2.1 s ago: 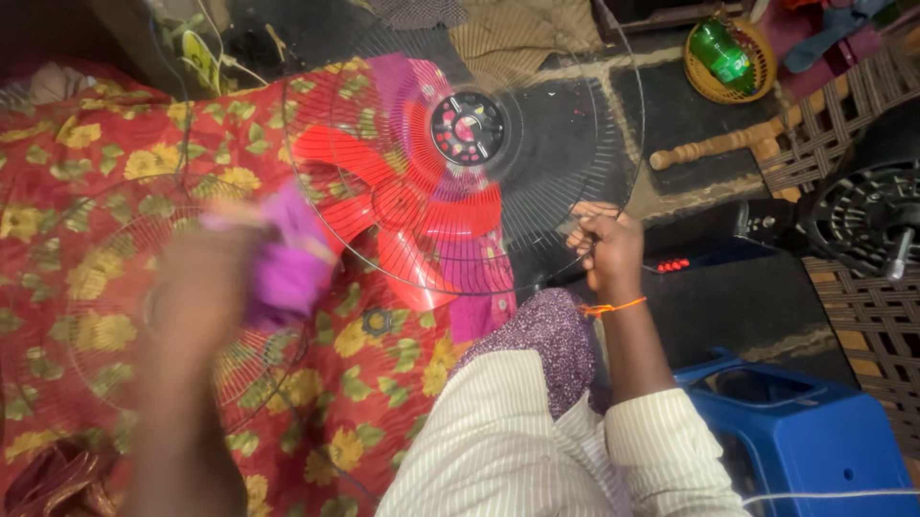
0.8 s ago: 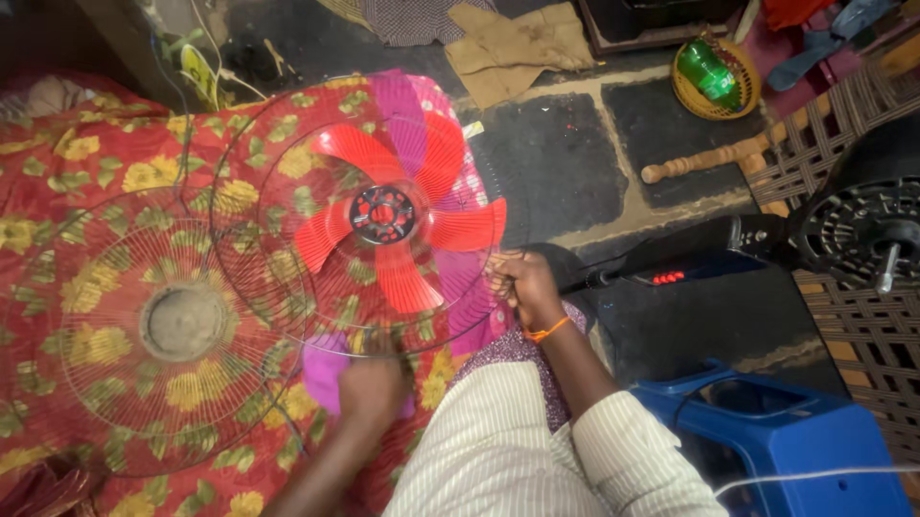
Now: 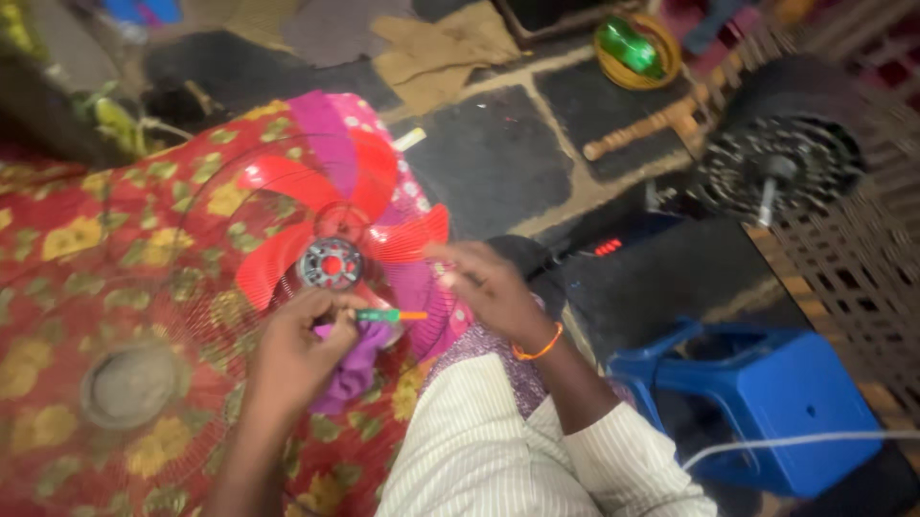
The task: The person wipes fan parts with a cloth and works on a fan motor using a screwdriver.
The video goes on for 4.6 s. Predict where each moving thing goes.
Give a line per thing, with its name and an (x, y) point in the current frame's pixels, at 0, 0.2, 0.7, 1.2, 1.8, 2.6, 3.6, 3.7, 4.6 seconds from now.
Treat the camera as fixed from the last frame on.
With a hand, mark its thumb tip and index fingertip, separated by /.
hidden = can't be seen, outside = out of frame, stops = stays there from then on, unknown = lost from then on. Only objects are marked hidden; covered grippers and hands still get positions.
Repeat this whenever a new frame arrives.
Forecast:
purple cloth: (352, 366) (352, 366) (368, 336) (417, 356) (452, 328) (521, 274) stops
green and orange screwdriver: (385, 314) (423, 304) (502, 272) (683, 275) (830, 301) (874, 326) (913, 337) (905, 326) (913, 332)
left hand: (350, 322)/(359, 305) (383, 323)/(391, 296) (378, 289)/(353, 279) (395, 299)/(383, 276) (774, 173)/(800, 150) (919, 166)/outside outside stops
right hand: (448, 281)/(435, 253) (424, 317)/(405, 283) (501, 292)/(487, 281) (693, 280)/(694, 266) (830, 305)/(837, 285) (857, 306)/(892, 297) (890, 315)/outside (879, 308)/(914, 298) (895, 313)/outside

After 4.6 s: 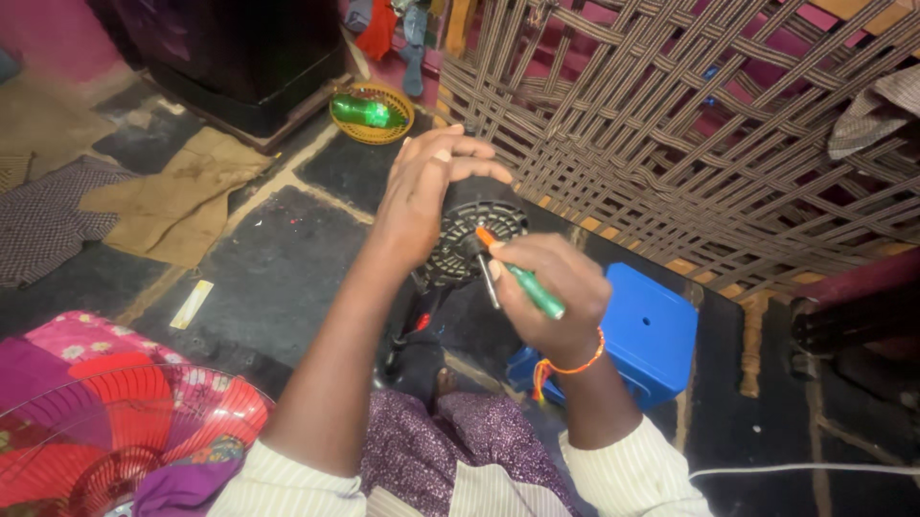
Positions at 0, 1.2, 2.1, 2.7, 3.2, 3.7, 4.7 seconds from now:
green and orange screwdriver: (516, 270) (534, 274) (533, 261) (546, 261) (553, 264) (545, 261) (573, 272)
right hand: (502, 262)/(504, 247) (517, 263)/(528, 254) (516, 253)/(525, 241) (531, 248)/(538, 237) (535, 256)/(541, 248) (531, 255)/(538, 245) (555, 261)/(555, 254)

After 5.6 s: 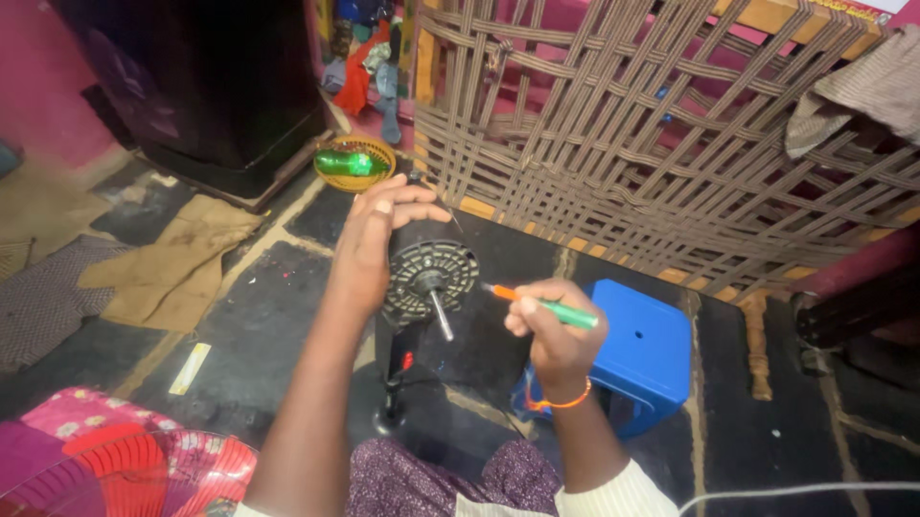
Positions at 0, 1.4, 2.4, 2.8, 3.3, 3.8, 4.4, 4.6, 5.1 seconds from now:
green and orange screwdriver: (539, 304) (528, 290) (517, 298) (522, 312) (531, 304) (508, 313) (521, 312) (512, 299) (505, 278)
right hand: (526, 300)/(519, 294) (510, 283)/(506, 283) (502, 293)/(499, 288) (507, 304)/(503, 302) (513, 300)/(508, 299) (491, 303)/(491, 300) (500, 304)/(502, 299) (492, 295)/(495, 290) (485, 277)/(492, 279)

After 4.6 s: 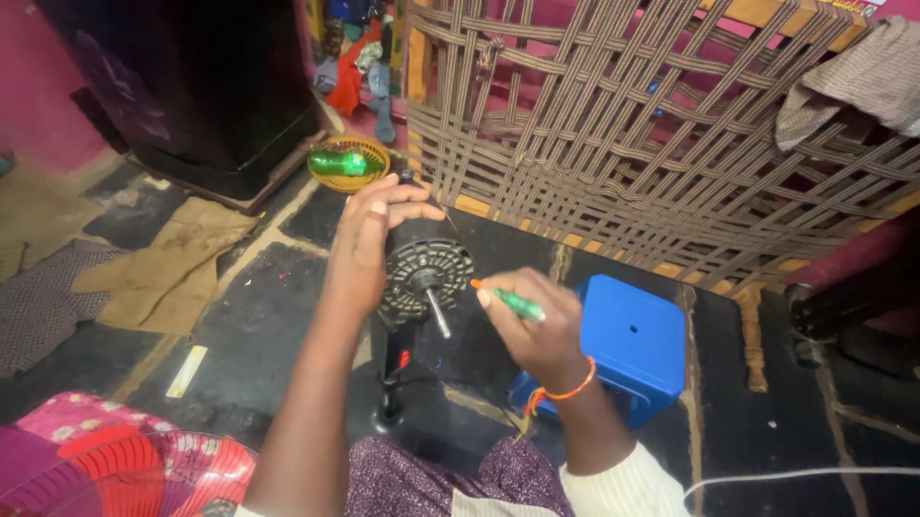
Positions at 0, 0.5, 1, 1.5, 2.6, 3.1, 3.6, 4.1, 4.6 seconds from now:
green and orange screwdriver: (505, 297) (498, 276) (498, 276) (512, 293) (512, 307) (479, 335) (488, 345) (491, 335) (476, 320)
left hand: (376, 199)/(427, 206) (379, 199)/(433, 209) (376, 200)/(431, 210) (375, 199)/(430, 210) (359, 228)/(387, 194) (437, 350)/(430, 343) (430, 342)/(446, 357) (413, 340)/(425, 349) (391, 311)/(382, 292)
right hand: (485, 294)/(488, 289) (478, 276)/(485, 278) (479, 273)/(484, 273) (497, 281)/(488, 283) (501, 298)/(474, 292) (470, 343)/(440, 340) (489, 332)/(461, 326) (484, 333)/(489, 325) (462, 318)/(472, 303)

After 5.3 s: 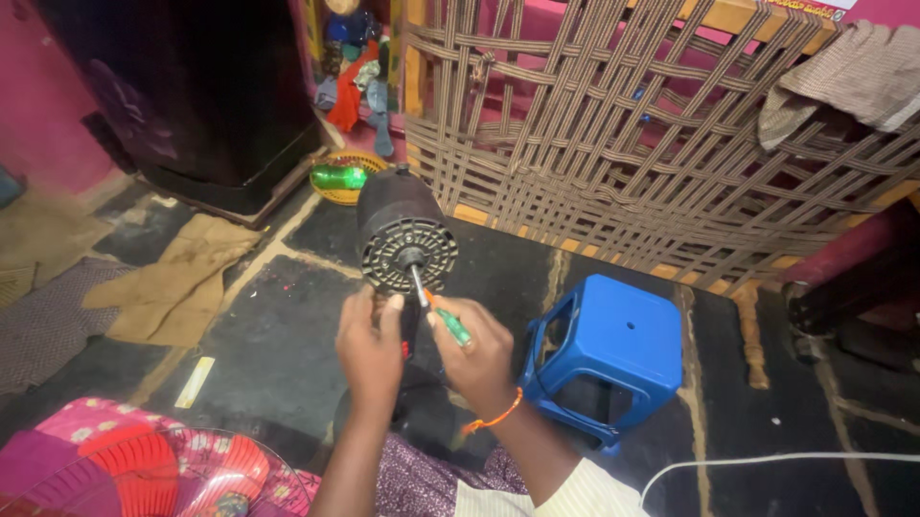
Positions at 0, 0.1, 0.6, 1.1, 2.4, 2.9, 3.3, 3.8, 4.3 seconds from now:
green and orange screwdriver: (446, 316) (449, 315) (453, 318) (448, 301) (423, 309) (439, 321) (415, 322) (423, 317) (415, 312)
right hand: (436, 318)/(441, 303) (439, 315)/(440, 301) (444, 313)/(448, 300) (433, 297)/(439, 291) (412, 310)/(415, 304) (426, 320)/(430, 310) (404, 312)/(407, 297) (407, 317)/(417, 305) (404, 313)/(419, 314)

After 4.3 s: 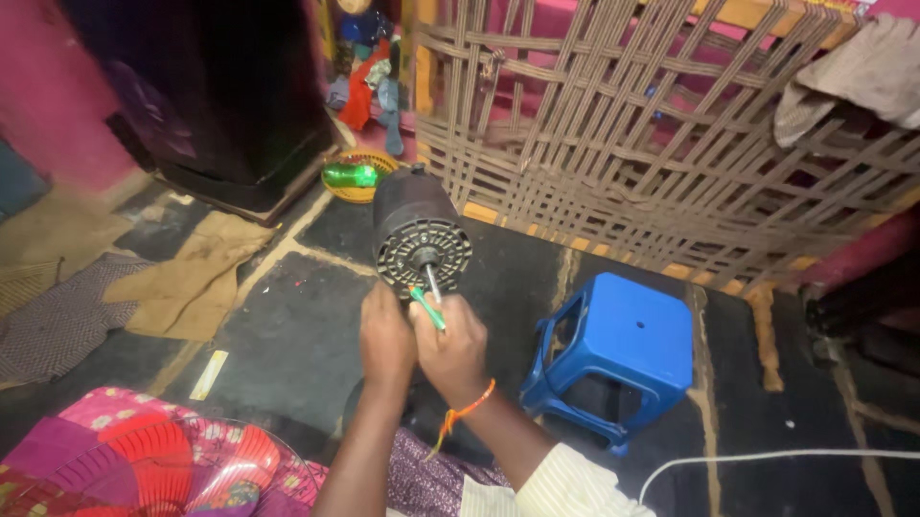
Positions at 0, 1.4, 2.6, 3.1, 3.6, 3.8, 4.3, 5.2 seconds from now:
green and orange screwdriver: (427, 307) (462, 318) (471, 317) (455, 303) (435, 309) (439, 326) (459, 313) (471, 229)
left hand: (410, 306)/(392, 276) (412, 308)/(389, 281) (401, 293)/(379, 281) (402, 294)/(383, 291) (389, 295)/(384, 295) (383, 292)/(383, 293) (385, 289)/(381, 288) (371, 279)/(364, 271)
right hand: (416, 308)/(431, 310) (477, 322)/(476, 316) (470, 320)/(478, 316) (454, 310)/(458, 304) (440, 320)/(444, 310) (448, 328)/(450, 322) (466, 318)/(468, 314) (462, 253)/(464, 232)

